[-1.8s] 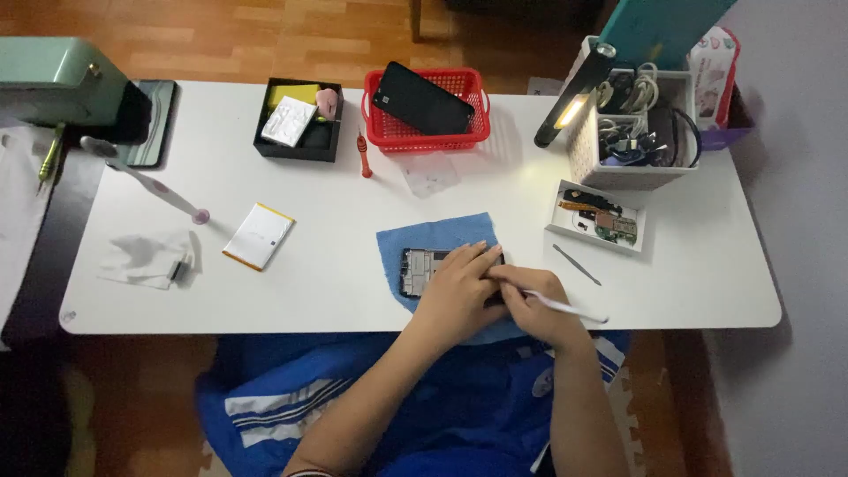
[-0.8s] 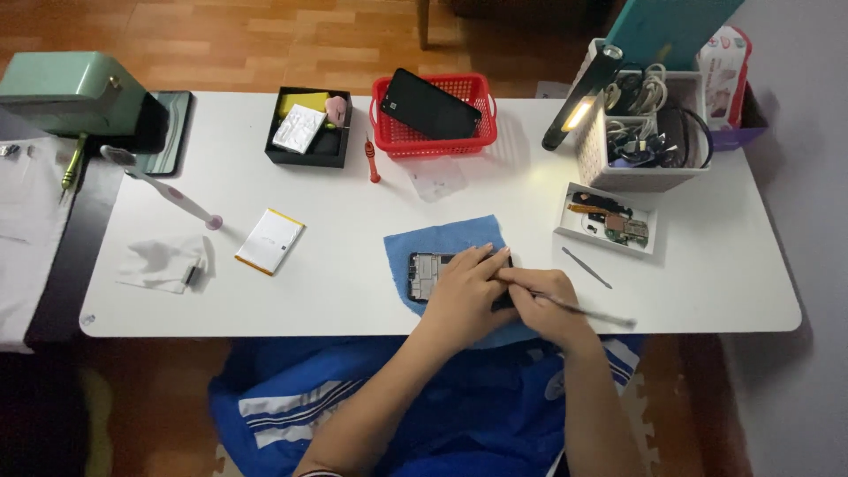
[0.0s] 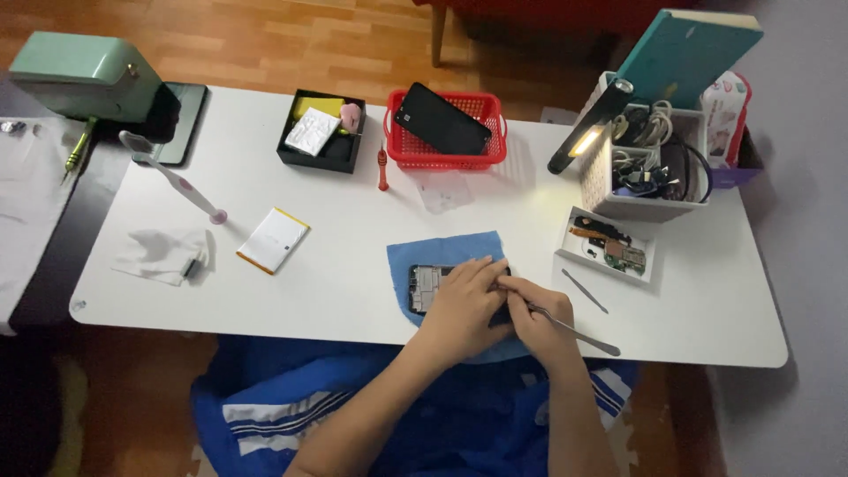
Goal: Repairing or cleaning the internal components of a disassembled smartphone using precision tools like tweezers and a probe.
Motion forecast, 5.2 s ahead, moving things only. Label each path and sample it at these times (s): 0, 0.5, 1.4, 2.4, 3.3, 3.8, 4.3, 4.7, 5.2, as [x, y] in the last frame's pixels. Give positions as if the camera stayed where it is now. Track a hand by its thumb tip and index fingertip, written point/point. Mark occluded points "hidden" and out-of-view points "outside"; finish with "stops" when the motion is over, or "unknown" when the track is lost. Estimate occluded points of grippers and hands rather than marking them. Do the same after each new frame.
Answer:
metal tweezers: [554, 321] [562, 315] [564, 302] [565, 284] [581, 327] [576, 329] [581, 316] [572, 322] [587, 317]
left hand: [509, 328]/[506, 293] [509, 329]/[506, 295] [513, 331]/[502, 293] [514, 327]/[514, 287] [507, 317]/[496, 273] [506, 316]/[497, 275] [506, 317]/[499, 277] [504, 317]/[498, 278] [499, 304]/[499, 274]
right hand: [514, 288]/[495, 282] [515, 291]/[492, 285] [513, 290]/[488, 285] [511, 280]/[517, 293] [517, 291]/[520, 309] [521, 290]/[519, 302] [524, 285]/[526, 303] [524, 281]/[526, 310] [538, 286]/[527, 309]

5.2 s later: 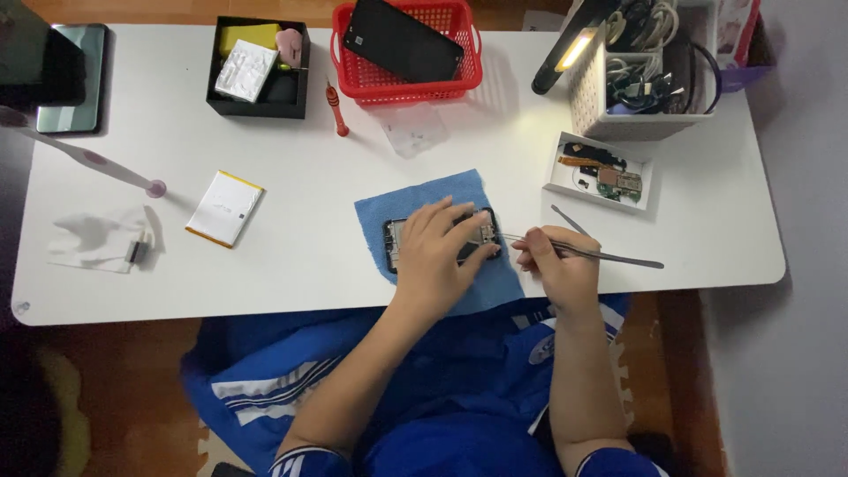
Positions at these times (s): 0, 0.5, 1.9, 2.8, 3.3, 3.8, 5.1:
metal tweezers: [583, 252] [585, 255] [551, 251] [540, 260] [545, 248] stops
left hand: [488, 246]/[485, 215] [498, 249]/[498, 243] [485, 245]/[465, 211] [485, 243]/[469, 214] [484, 243]/[468, 215] [485, 242]/[469, 214] [458, 237]/[466, 212]
right hand: [529, 224]/[518, 248] [532, 227]/[517, 255] [503, 227]/[511, 225] [496, 225]/[500, 223] stops

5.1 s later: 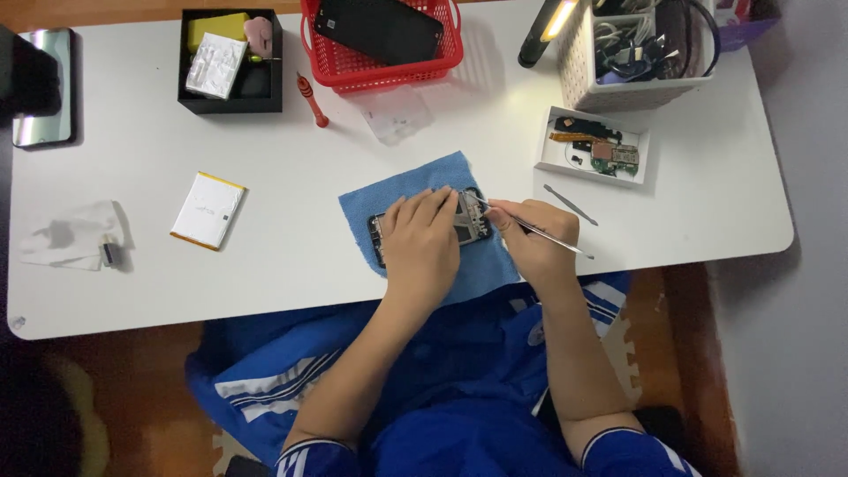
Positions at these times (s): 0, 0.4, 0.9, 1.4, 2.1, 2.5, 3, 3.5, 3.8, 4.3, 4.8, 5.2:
metal tweezers: [534, 229] [538, 224] [537, 224] [538, 226] [555, 237] [576, 233] [585, 229] [581, 232] [578, 231] [504, 263] [494, 253] [497, 247]
disassembled smartphone frame: [429, 227] [430, 227] [430, 228] [429, 228] [429, 229] [440, 242] [430, 256] [425, 288] [429, 335] [433, 332] [427, 273] [424, 236]
left hand: [446, 223]/[454, 196] [445, 223]/[453, 195] [446, 224]/[454, 197] [447, 224]/[454, 198] [440, 224]/[452, 192] [461, 223]/[467, 192] [459, 290]/[463, 226] [424, 261]/[429, 253] [416, 313]/[421, 293] [423, 308]/[423, 290] [423, 245]/[422, 237] [432, 207]/[433, 207]
right hand: [485, 203]/[487, 204] [491, 199]/[495, 202] [493, 200]/[493, 201] [492, 202]/[491, 205] [514, 204]/[512, 206] [549, 203]/[537, 200] [559, 203]/[540, 205] [554, 205]/[536, 207] [552, 209]/[533, 207] [472, 252]/[459, 248] [467, 244]/[458, 225] [488, 228]/[477, 213]

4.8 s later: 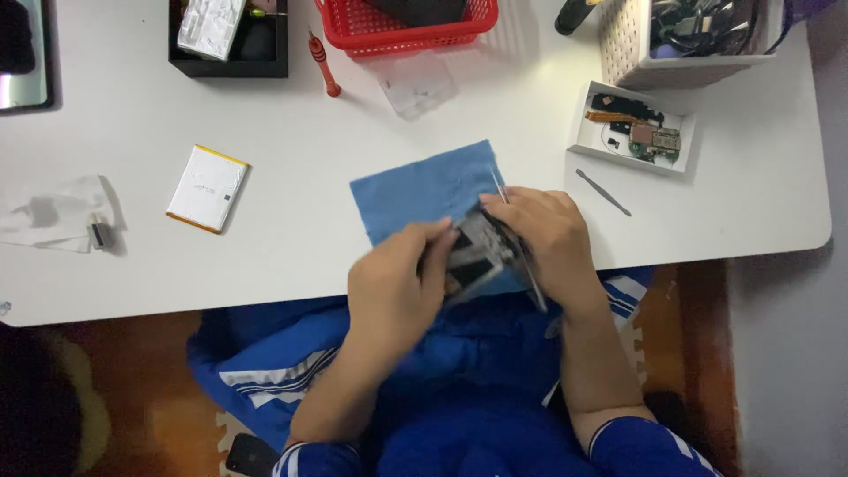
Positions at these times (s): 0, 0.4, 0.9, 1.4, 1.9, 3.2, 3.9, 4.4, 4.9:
metal tweezers: [519, 241] [522, 235] [579, 193] [574, 192] [563, 186] [523, 236] [564, 192] stops
disassembled smartphone frame: [450, 264] [445, 221] [456, 191] [461, 188] stops
blue microfiber cloth: [443, 221] [446, 210] [466, 187] stops
left hand: [447, 233]/[446, 224] [455, 189]/[455, 189] [481, 148]/[475, 158] [462, 152]/[466, 143] [459, 150]/[467, 150] stops
right hand: [490, 230]/[481, 209] [513, 213]/[502, 196] [565, 181]/[577, 185] [531, 173]/[512, 178] [525, 163]/[509, 180] [501, 193]/[495, 194] [524, 164]/[509, 176] [524, 162]/[509, 172] [525, 160]/[508, 167]

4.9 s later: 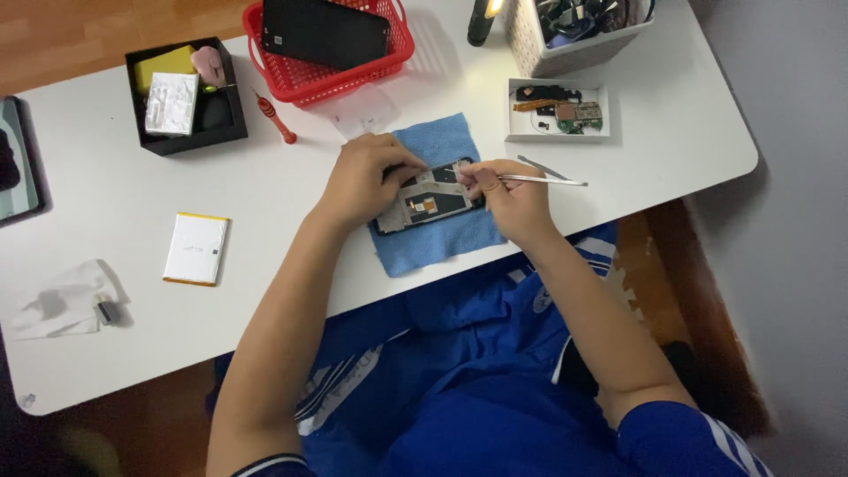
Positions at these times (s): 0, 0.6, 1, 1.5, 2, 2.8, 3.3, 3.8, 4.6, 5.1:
metal tweezers: [519, 178] [522, 173] [520, 174] [519, 176] [520, 176] [519, 179] [518, 180] [533, 173] [465, 196] [450, 210]
left hand: [416, 167]/[424, 166] [416, 166]/[424, 162] [419, 165]/[424, 163] [418, 166]/[424, 163] [418, 166]/[424, 162] [419, 166]/[424, 163] [419, 165]/[423, 163] [415, 161]/[421, 156] [384, 249]/[384, 244] [387, 247]/[386, 241]
right hand: [474, 162]/[463, 171] [478, 163]/[468, 177] [475, 162]/[466, 177] [474, 164]/[466, 177] [476, 164]/[465, 177] [475, 165]/[465, 179] [473, 165]/[463, 180] [490, 163]/[475, 182] [421, 198]/[422, 194] [403, 205]/[407, 209]

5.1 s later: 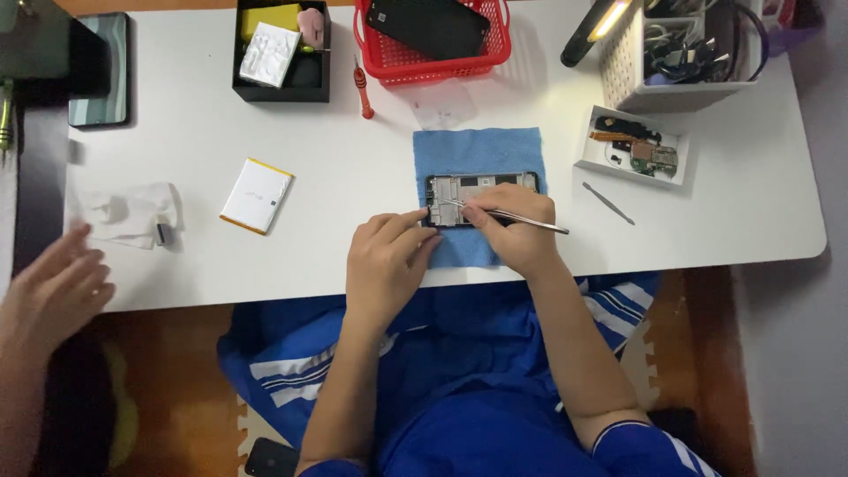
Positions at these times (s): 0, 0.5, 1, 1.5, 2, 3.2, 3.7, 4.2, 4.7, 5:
metal tweezers: [506, 216] [508, 214] [509, 213] [506, 213] [505, 207] [504, 207] [541, 198] [550, 192] [537, 194] [538, 195]
right hand: [461, 200]/[464, 205] [463, 196]/[464, 205] [463, 197]/[466, 206] [463, 196]/[466, 204] [465, 196]/[463, 200] [464, 196]/[465, 201] [498, 180]/[491, 191] [511, 174]/[501, 202] [493, 178]/[489, 199] [493, 179]/[490, 201]

